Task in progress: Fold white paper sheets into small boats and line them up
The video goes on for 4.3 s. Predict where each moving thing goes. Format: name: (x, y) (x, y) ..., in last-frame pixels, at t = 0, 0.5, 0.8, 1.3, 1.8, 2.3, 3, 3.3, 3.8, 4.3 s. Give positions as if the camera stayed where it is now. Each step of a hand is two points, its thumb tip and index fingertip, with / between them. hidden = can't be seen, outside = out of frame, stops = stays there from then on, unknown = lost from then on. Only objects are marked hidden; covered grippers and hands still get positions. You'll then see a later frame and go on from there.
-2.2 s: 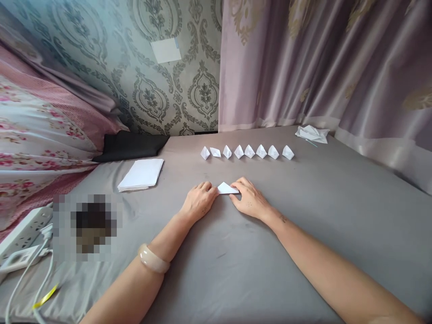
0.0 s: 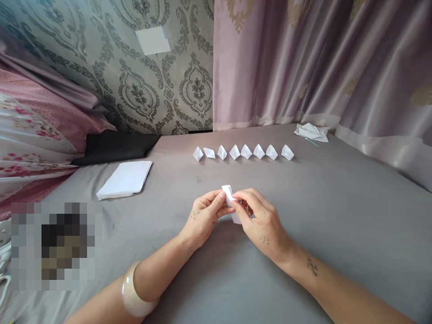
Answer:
folded white paper: (232, 202) (229, 199) (228, 197) (224, 196) (226, 197) (225, 198) (226, 200) (229, 203) (228, 210) (228, 208)
left hand: (226, 193)/(234, 195) (226, 193)/(235, 192) (225, 194)/(236, 192) (224, 194)/(233, 186) (227, 195)/(235, 187) (227, 195)/(237, 188) (229, 196)/(239, 188) (227, 195)/(232, 192) (227, 194)/(231, 193) (225, 192)/(229, 191)
right hand: (238, 203)/(232, 201) (235, 204)/(227, 189) (234, 202)/(226, 189) (232, 202)/(221, 195) (233, 202)/(221, 189) (229, 199)/(221, 192) (230, 195)/(224, 197) (232, 195)/(228, 201) (229, 196)/(230, 206) (226, 198)/(224, 199)

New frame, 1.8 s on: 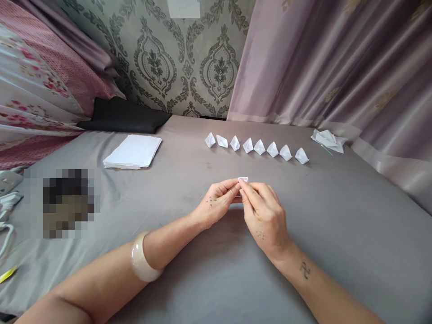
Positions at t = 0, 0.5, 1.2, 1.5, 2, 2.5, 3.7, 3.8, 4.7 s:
folded white paper: (242, 188) (242, 189) (242, 191) (243, 194) (243, 201) (242, 199) (242, 209) (241, 209) (237, 210)
left hand: (247, 186)/(253, 180) (246, 186)/(254, 181) (247, 187)/(257, 182) (245, 186)/(248, 184) (245, 185)/(248, 185) (243, 183)/(245, 182) (240, 187)/(239, 192) stops
right hand: (248, 194)/(238, 179) (246, 191)/(237, 182) (247, 187)/(239, 187) (249, 187)/(243, 192) (246, 187)/(244, 197) (244, 188)/(239, 189) (243, 190)/(240, 190) (244, 191)/(240, 191) (248, 195)/(236, 191)

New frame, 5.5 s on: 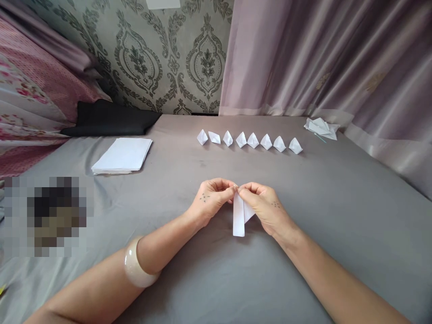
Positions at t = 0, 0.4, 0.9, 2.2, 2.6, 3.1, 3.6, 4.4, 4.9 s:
folded white paper: (242, 212) (238, 204) (236, 205) (239, 185) (239, 184) (237, 183) (238, 186) (244, 188) (237, 195)
left hand: (240, 187)/(238, 192) (232, 183)/(232, 184) (231, 189)/(233, 188) (237, 182)/(242, 182) (237, 182)/(243, 177) (239, 182)/(243, 174) (240, 185)/(248, 180) (244, 188)/(250, 187) (236, 179)/(239, 182)
right hand: (238, 190)/(238, 196) (245, 193)/(237, 188) (240, 196)/(228, 190) (248, 186)/(243, 182) (246, 189)/(238, 178) (243, 188)/(234, 174) (243, 182)/(236, 180) (247, 177)/(241, 182) (239, 184)/(237, 194)

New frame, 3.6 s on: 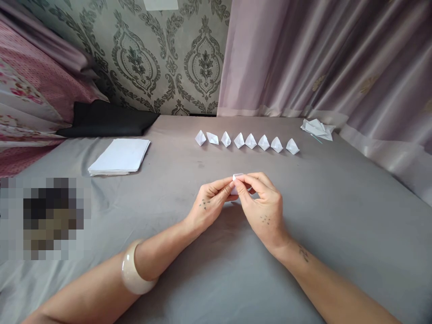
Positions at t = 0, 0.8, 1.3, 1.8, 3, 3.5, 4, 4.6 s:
folded white paper: (236, 186) (241, 188) (235, 195) (234, 200) (231, 205) (228, 205) (234, 202) (239, 209)
left hand: (238, 185)/(246, 180) (241, 188)/(247, 187) (234, 180)/(237, 182) (232, 178)/(234, 183) (232, 184)/(232, 187) (230, 181)/(229, 185) (236, 181)/(231, 185) (233, 189)/(229, 191)
right hand: (241, 182)/(233, 180) (244, 177)/(238, 182) (237, 184)/(235, 194) (228, 191)/(230, 196) (240, 189)/(230, 188) (238, 196)/(225, 188) (237, 183)/(228, 187) (233, 192)/(234, 195)

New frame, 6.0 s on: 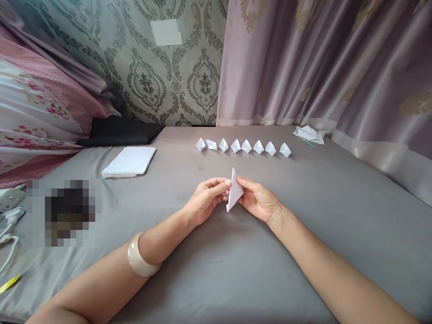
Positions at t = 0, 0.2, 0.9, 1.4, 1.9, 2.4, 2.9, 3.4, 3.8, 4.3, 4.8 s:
folded white paper: (235, 191) (234, 191) (232, 192) (221, 182) (225, 183) (221, 188) (221, 190) (223, 195) (230, 188) (232, 194) (231, 190)
left hand: (231, 182)/(233, 185) (233, 184)/(234, 187) (236, 194)/(232, 192) (224, 190)/(220, 189) (224, 188)/(221, 188) (223, 190)/(224, 178) (219, 190)/(226, 181) (221, 190)/(224, 186) (225, 189)/(227, 182) (228, 189)/(233, 187) (232, 183)/(228, 181)
right hand: (237, 177)/(233, 181) (237, 178)/(234, 183) (233, 181)/(228, 184) (234, 193)/(229, 183) (234, 190)/(231, 194) (232, 192)/(231, 194) (237, 193)/(230, 181) (235, 181)/(230, 187) (237, 178)/(234, 185) (237, 182)/(235, 188) (237, 178)/(231, 183)

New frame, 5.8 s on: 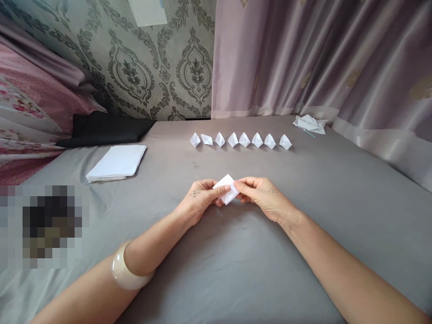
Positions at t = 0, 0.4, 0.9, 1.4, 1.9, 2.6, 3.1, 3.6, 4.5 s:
left hand: (231, 187)/(225, 194) (232, 187)/(225, 195) (219, 183)/(216, 187) (213, 188)/(216, 191) (212, 193)/(218, 194) (220, 194)/(216, 196) (212, 186)/(213, 191) stops
right hand: (232, 184)/(229, 188) (232, 183)/(227, 190) (228, 183)/(228, 184) (229, 187)/(217, 184) (234, 193)/(226, 196) (226, 197)/(225, 198) (231, 186)/(229, 192) (232, 184)/(232, 191) (232, 183)/(233, 191)

